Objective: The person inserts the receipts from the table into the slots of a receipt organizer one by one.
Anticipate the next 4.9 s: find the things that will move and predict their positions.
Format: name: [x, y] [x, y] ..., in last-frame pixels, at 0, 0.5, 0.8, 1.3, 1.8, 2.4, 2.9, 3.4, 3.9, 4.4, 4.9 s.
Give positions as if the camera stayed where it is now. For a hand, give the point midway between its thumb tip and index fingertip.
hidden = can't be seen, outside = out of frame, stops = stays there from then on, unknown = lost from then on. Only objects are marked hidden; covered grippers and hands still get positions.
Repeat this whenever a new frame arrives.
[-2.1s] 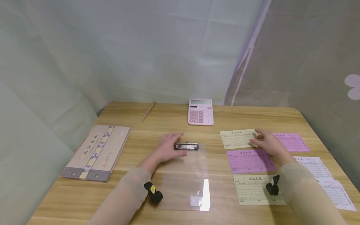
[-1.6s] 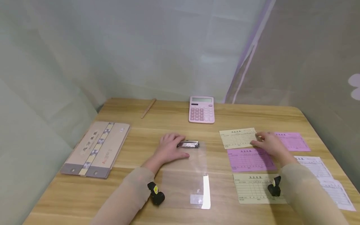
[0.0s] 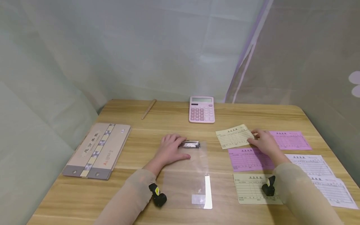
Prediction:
yellow receipt: [235, 137] [236, 138] [237, 139] [236, 136] [236, 131] [225, 136] [216, 152] [203, 161] [197, 162] [193, 162] [191, 160]
right hand: [244, 136] [245, 135] [246, 135] [244, 132] [244, 126] [235, 131] [224, 145] [213, 155] [205, 160] [201, 160] [197, 154]

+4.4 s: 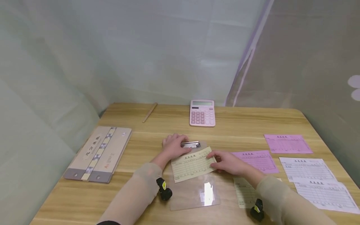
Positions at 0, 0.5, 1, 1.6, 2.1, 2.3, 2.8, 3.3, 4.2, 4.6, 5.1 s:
yellow receipt: [193, 165] [191, 163] [191, 164] [189, 163] [189, 163] [189, 162] [189, 157] stops
right hand: [202, 163] [198, 157] [197, 158] [195, 157] [196, 157] [196, 157] [195, 153] [195, 151] [202, 152] [226, 149] [246, 152]

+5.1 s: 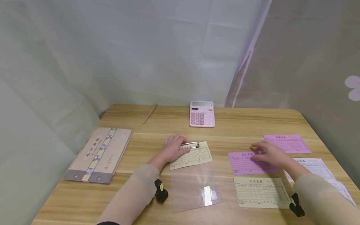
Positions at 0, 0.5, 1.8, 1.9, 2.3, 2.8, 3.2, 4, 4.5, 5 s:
pink receipt: [253, 163] [253, 162] [246, 159] [246, 159] [243, 159] [241, 159] [242, 158] [243, 150] [237, 143] [218, 151]
right hand: [246, 152] [253, 157] [249, 155] [250, 156] [248, 155] [247, 154] [248, 151] [248, 147] [243, 139] [225, 145]

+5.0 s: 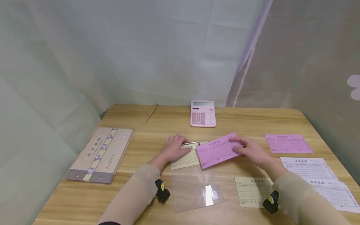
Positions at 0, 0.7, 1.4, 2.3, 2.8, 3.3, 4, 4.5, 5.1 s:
pink receipt: [219, 151] [198, 163] [191, 163] [193, 163] [193, 163] [192, 160] [190, 156] stops
right hand: [226, 145] [203, 157] [197, 157] [199, 157] [197, 160] [196, 158] [196, 155] stops

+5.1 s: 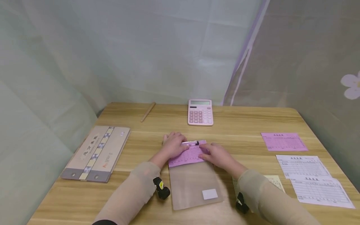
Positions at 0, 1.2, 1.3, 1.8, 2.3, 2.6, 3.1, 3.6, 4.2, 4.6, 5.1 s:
yellow receipt: [274, 181] [274, 181] [274, 181] [274, 181] [260, 190] [258, 186] [251, 176] [250, 172] [247, 165] [246, 161] [245, 154]
right hand: [193, 152] [201, 155] [206, 155] [231, 162] [254, 173] [256, 172] [251, 167] [256, 169] [253, 162] [252, 161] [252, 150]

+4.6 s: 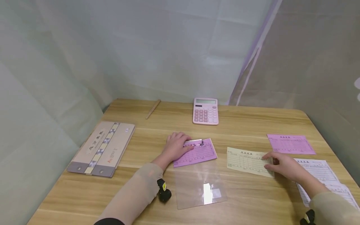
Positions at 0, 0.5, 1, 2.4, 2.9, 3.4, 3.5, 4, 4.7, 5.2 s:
yellow receipt: [251, 162] [251, 155] [249, 144] [203, 159] [197, 158] [196, 157] [196, 156] [196, 156] [193, 155] [191, 157]
right hand: [258, 162] [257, 151] [256, 139] [206, 155] [203, 157] [206, 155] [206, 155] [200, 159] [197, 160] [195, 161]

